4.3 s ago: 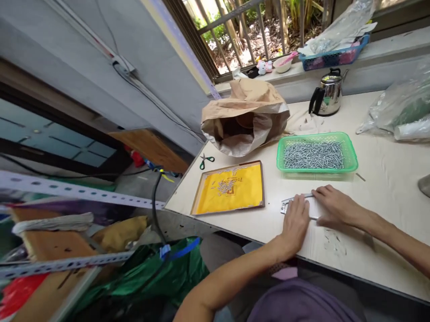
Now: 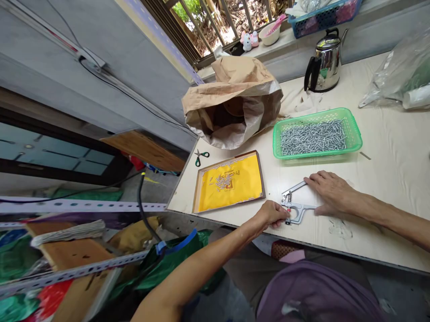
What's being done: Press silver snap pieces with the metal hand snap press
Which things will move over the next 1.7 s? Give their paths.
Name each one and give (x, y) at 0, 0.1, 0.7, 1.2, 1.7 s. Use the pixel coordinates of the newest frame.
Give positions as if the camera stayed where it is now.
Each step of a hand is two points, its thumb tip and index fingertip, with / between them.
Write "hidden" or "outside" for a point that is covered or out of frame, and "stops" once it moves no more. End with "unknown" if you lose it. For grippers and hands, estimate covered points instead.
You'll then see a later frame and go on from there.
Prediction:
metal hand snap press: (297, 202) (297, 202) (302, 202) (307, 211) (306, 209)
left hand: (293, 214)/(286, 218) (292, 214)/(286, 218) (302, 215)/(298, 202) (310, 216)/(307, 201) (308, 211)/(307, 198)
right hand: (315, 209)/(305, 183) (316, 208)/(307, 184) (314, 208)/(313, 192) (311, 210)/(309, 199) (310, 206)/(308, 200)

